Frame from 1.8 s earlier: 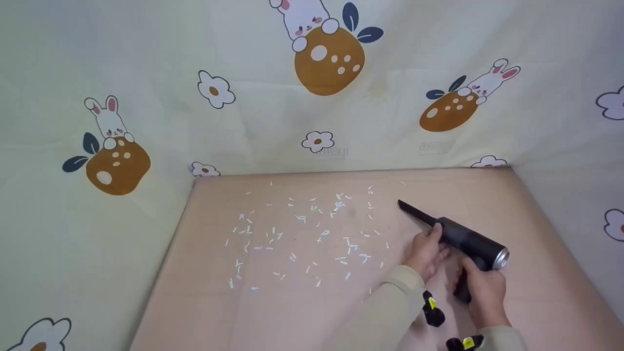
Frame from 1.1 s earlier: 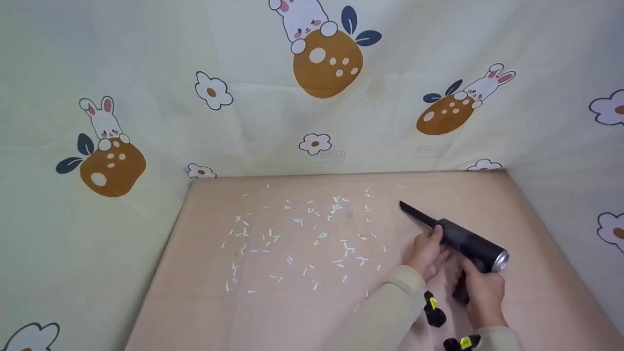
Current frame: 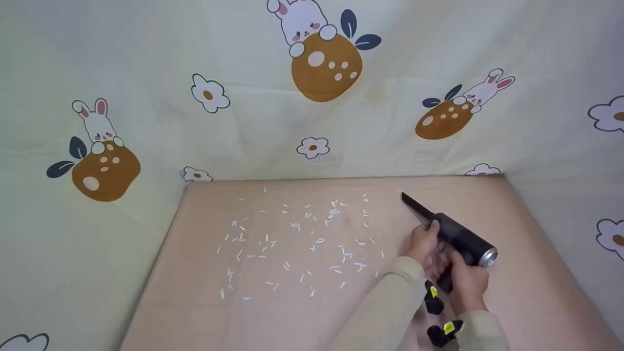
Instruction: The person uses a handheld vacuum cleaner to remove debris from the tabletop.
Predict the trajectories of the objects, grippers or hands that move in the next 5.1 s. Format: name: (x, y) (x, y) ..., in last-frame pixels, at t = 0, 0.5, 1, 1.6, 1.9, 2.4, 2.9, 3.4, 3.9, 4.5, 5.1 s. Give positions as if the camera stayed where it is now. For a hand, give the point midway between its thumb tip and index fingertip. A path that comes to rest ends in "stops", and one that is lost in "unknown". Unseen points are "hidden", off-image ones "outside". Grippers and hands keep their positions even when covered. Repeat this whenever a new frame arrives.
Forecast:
black handheld vacuum cleaner: (462, 239) (460, 234) (459, 230) (457, 230) (458, 235) (460, 241) (468, 248) (477, 254) (484, 262) (486, 266) (485, 269)
left hand: (434, 225) (433, 221) (432, 218) (430, 219) (430, 224) (431, 230) (435, 238) (443, 246) (445, 255) (448, 260) (448, 265)
right hand: (449, 257) (449, 252) (447, 250) (450, 252) (454, 257) (453, 266) (464, 274) (479, 282) (484, 287) (486, 295) (486, 301)

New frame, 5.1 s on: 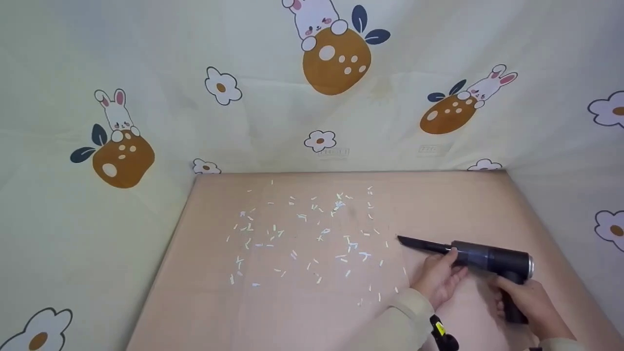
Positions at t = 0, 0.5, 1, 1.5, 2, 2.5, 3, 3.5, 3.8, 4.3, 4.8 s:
black handheld vacuum cleaner: (487, 258) (480, 257) (475, 257) (473, 258) (471, 260) (472, 264) (470, 265) (473, 267) (474, 268) (478, 266) (489, 268)
left hand: (450, 255) (444, 253) (440, 254) (438, 256) (436, 260) (437, 263) (435, 267) (438, 268) (438, 269) (440, 267) (452, 266)

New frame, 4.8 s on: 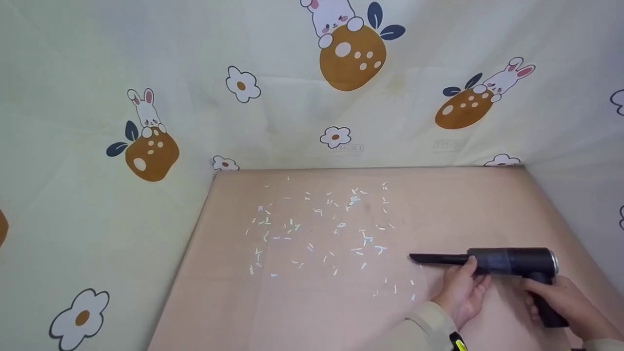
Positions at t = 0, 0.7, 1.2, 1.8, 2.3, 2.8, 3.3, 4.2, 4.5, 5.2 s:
black handheld vacuum cleaner: (507, 261) (521, 269) (514, 271) (509, 274) (508, 277) (502, 276) (491, 274) (484, 271) (480, 272) (470, 270)
left hand: (468, 260) (480, 265) (476, 269) (471, 274) (472, 281) (467, 279) (456, 276) (449, 277) (446, 278) (437, 279)
right hand: (515, 291) (528, 298) (522, 301) (520, 303) (519, 304) (515, 303) (501, 299) (494, 297) (492, 298) (482, 294)

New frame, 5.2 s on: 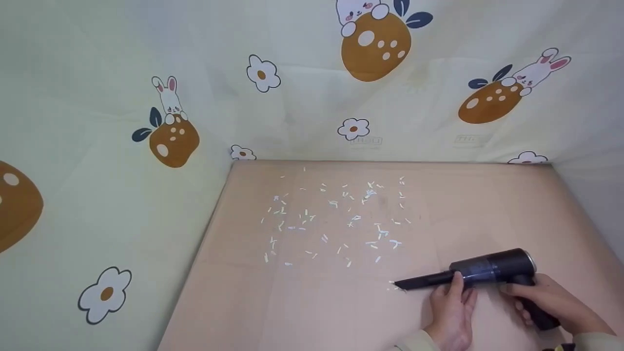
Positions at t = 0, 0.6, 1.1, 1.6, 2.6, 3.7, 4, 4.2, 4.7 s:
black handheld vacuum cleaner: (488, 269) (484, 269) (475, 268) (485, 265) (493, 267) (493, 268) (492, 267) (495, 266) (502, 266)
left hand: (453, 276) (449, 275) (442, 275) (451, 268) (457, 268) (456, 268) (455, 269) (448, 269) (431, 269)

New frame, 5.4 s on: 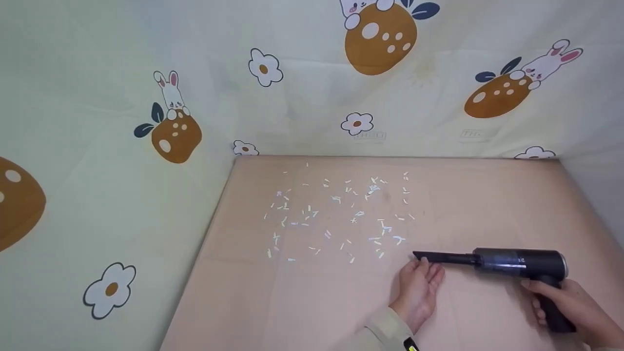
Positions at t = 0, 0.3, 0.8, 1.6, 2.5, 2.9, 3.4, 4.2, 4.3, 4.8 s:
black handheld vacuum cleaner: (515, 262) (518, 262) (514, 261) (501, 263) (492, 262) (491, 263) (500, 261) (502, 258) (501, 257) (492, 252)
left hand: (421, 262) (417, 260) (420, 258) (436, 257) (458, 254) (461, 255) (469, 252) (470, 247) (469, 247) (461, 242)
right hand: (518, 289) (519, 289) (517, 288) (504, 288) (496, 289) (495, 289) (504, 289) (504, 286) (503, 285) (496, 277)

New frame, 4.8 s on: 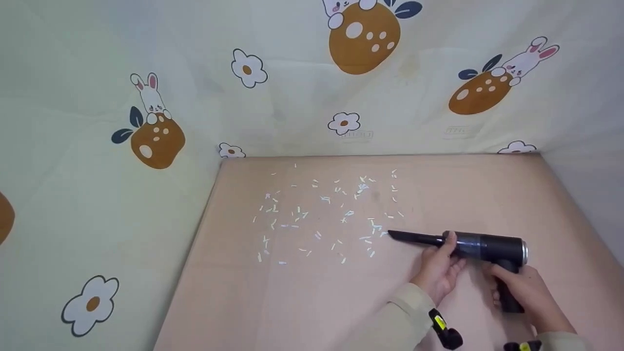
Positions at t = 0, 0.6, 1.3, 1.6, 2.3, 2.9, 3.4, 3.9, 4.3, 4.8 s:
black handheld vacuum cleaner: (480, 247) (475, 244) (467, 242) (467, 242) (476, 244) (477, 243) (471, 238) (476, 239) (486, 244) (486, 242)
left hand: (449, 238) (445, 235) (438, 233) (438, 231) (446, 233) (447, 230) (442, 227) (445, 228) (454, 231) (454, 229)
right hand: (484, 271) (478, 268) (469, 267) (469, 267) (477, 268) (478, 267) (472, 263) (476, 265) (485, 270) (485, 268)

